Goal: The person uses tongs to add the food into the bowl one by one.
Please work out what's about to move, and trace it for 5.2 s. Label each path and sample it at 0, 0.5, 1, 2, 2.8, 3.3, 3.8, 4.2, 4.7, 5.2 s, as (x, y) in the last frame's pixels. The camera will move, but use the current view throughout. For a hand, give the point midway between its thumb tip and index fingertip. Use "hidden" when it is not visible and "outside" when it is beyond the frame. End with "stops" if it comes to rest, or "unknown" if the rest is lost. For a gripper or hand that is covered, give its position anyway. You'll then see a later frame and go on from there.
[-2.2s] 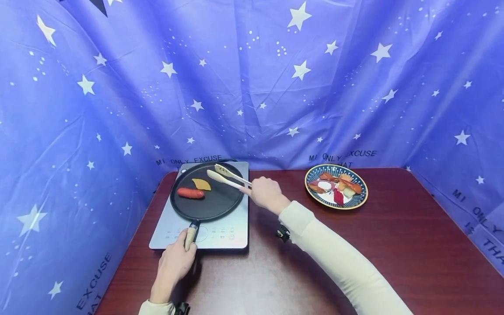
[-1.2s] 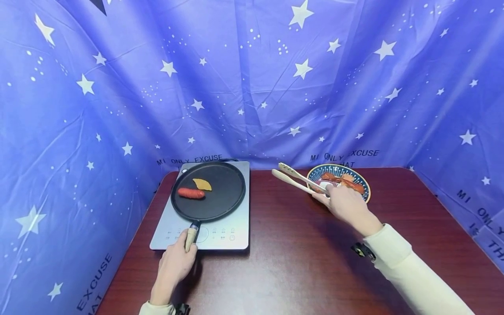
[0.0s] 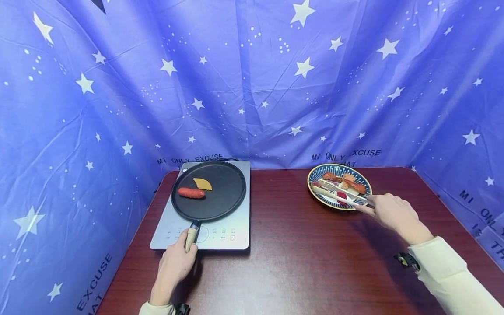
cream-tipped kitchen tongs: (345, 196) (346, 196) (346, 195) (347, 200) (351, 194) (342, 193) (321, 185) (310, 183) (295, 183) (277, 188)
brown chicken wing: (317, 185) (317, 185) (318, 182) (318, 183) (320, 174) (311, 166) (295, 159) (284, 156) (268, 157) (247, 163)
right hand: (369, 209) (372, 208) (372, 208) (374, 217) (374, 215) (361, 213) (343, 209) (329, 205) (315, 205) (297, 208)

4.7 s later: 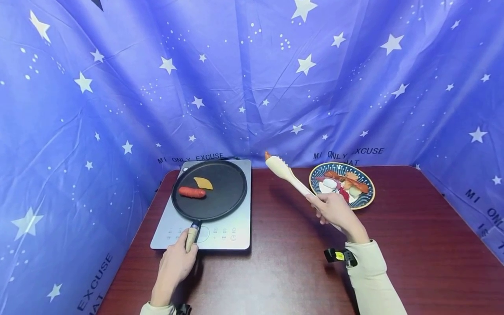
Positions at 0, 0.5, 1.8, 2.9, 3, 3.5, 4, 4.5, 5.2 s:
cream-tipped kitchen tongs: (297, 183) (278, 188) (254, 197) (247, 192) (246, 193) (241, 190) (239, 189) (234, 186) (239, 175)
brown chicken wing: (269, 157) (248, 163) (226, 178) (221, 174) (220, 175) (215, 174) stops
right hand: (317, 204) (299, 208) (275, 215) (267, 210) (266, 209) (261, 206) (257, 203) (255, 199) (260, 189)

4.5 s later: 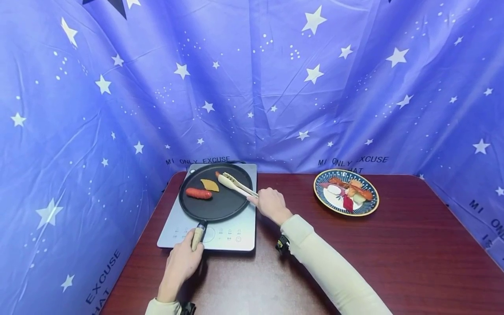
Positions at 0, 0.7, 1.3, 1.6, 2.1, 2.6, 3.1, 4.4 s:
cream-tipped kitchen tongs: (241, 188) (247, 178) (287, 175) (313, 176) (345, 186) (355, 191) (358, 193) (354, 200)
right hand: (261, 202) (267, 192) (309, 190) (334, 193) (367, 198) (380, 201) (385, 204) (381, 215)

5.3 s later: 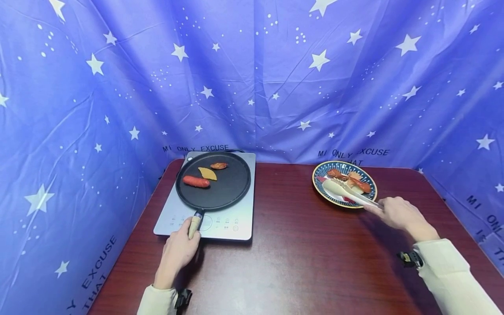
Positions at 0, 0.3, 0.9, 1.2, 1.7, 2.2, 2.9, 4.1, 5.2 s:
cream-tipped kitchen tongs: (354, 196) (355, 197) (360, 195) (360, 194) (358, 195) (354, 196) (339, 194) (293, 189) (258, 187)
pink meat slice with white round top: (328, 182) (328, 181) (328, 176) (327, 173) (323, 170) (318, 171) (303, 171) (255, 167) (226, 173)
right hand: (381, 213) (381, 214) (382, 214) (381, 214) (378, 213) (374, 214) (359, 212) (312, 205) (280, 204)

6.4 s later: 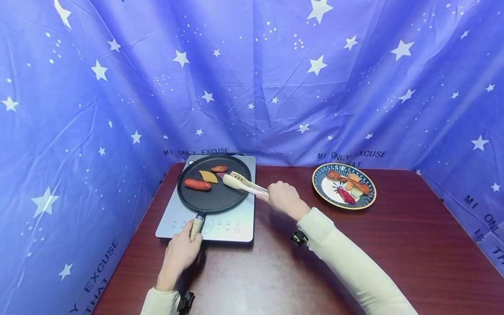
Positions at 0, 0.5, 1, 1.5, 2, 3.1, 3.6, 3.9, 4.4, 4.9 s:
cream-tipped kitchen tongs: (250, 186) (246, 183) (243, 180) (240, 179) (236, 177) (233, 175) (234, 170) (252, 169) (295, 175) (334, 183)
right hand: (271, 199) (267, 195) (264, 191) (261, 189) (257, 189) (251, 187) (256, 185) (275, 184) (320, 192) (358, 201)

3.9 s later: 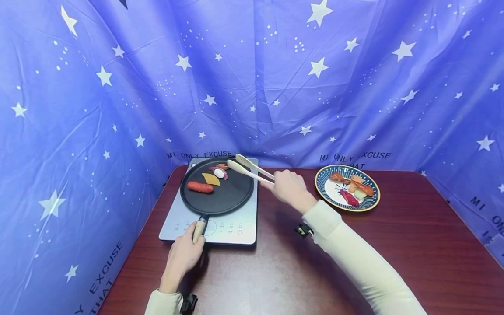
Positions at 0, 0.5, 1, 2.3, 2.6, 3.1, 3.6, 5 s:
cream-tipped kitchen tongs: (254, 171) (297, 177) (336, 185) (370, 204) (369, 203) (369, 203) (368, 203) (364, 198)
dark red food piece: (350, 198) (350, 198) (350, 198) (350, 198) (350, 198) (350, 198) (351, 195) (339, 188)
right hand: (277, 186) (322, 194) (361, 203) (397, 222) (397, 222) (396, 222) (398, 221) (383, 216)

